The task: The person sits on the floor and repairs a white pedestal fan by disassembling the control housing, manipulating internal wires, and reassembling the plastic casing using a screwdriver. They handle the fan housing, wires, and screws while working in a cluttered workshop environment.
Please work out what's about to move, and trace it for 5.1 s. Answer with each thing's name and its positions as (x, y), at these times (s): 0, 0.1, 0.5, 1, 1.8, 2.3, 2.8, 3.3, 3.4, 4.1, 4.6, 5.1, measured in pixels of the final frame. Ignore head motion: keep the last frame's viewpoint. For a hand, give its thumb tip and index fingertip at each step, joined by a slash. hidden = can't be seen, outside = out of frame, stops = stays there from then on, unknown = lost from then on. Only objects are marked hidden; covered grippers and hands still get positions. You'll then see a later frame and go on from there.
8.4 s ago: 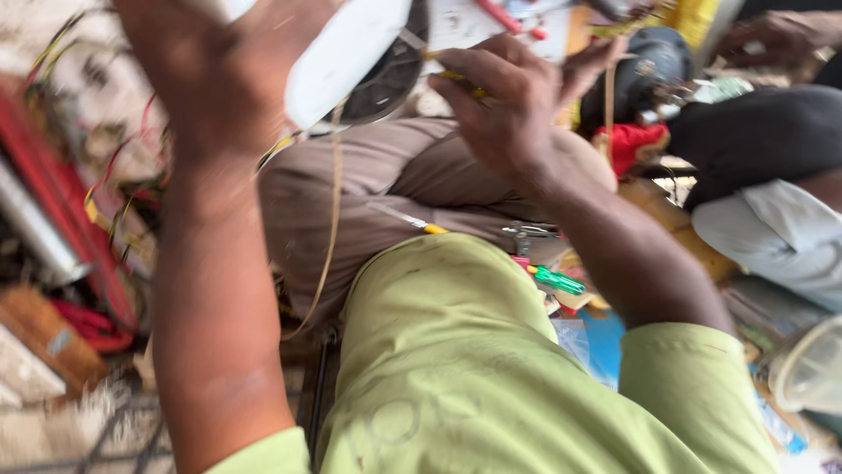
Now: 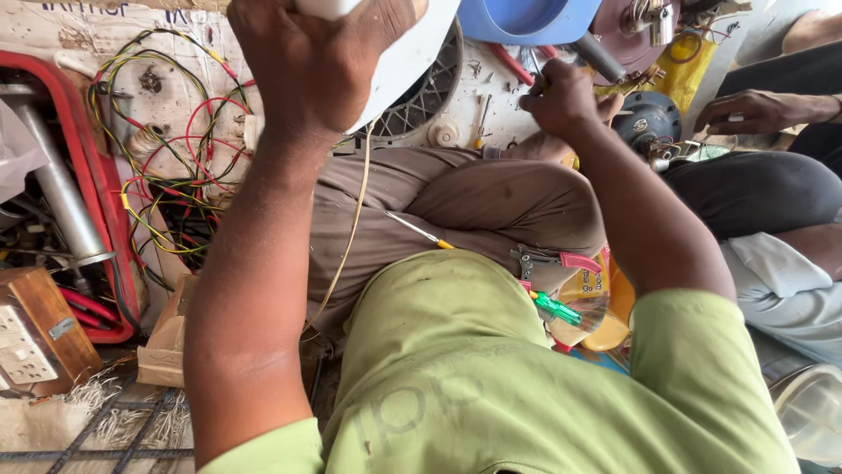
white pedestal fan with control housing: hidden (407, 48) outside outside outside outside (485, 103) (465, 105) (464, 105) (488, 99) (510, 78) (504, 75)
yellow-handled screwdriver: (539, 79) (524, 60) (494, 61) hidden hidden hidden (597, 63) (664, 67) (665, 71) (672, 54) (689, 17) (627, 5)
right hand: (522, 100)/(540, 88) (508, 92)/(519, 82) (493, 80)/(495, 80) outside unknown

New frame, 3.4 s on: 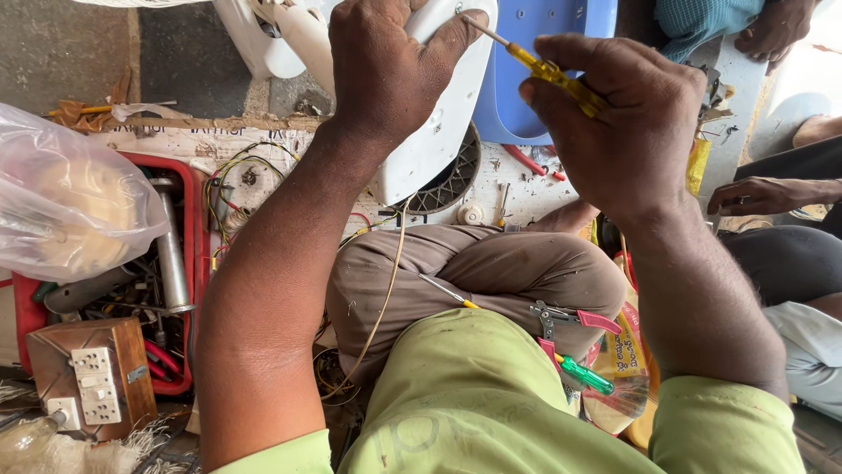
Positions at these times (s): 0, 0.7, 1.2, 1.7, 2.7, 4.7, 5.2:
white pedestal fan with control housing: (437, 116) (453, 112) (468, 100) (463, 98) (468, 103) hidden hidden
yellow-handled screwdriver: (542, 68) (544, 59) (549, 40) (522, 45) (557, 37) hidden hidden
left hand: (479, 16)/outside (491, 12)/outside (492, 24)/outside (494, 25)/outside (503, 36)/outside unknown
right hand: (536, 84)/(547, 57) (527, 59)/(531, 58) (542, 31)/(553, 40) (524, 55)/(544, 61) (561, 28)/(567, 31) unknown

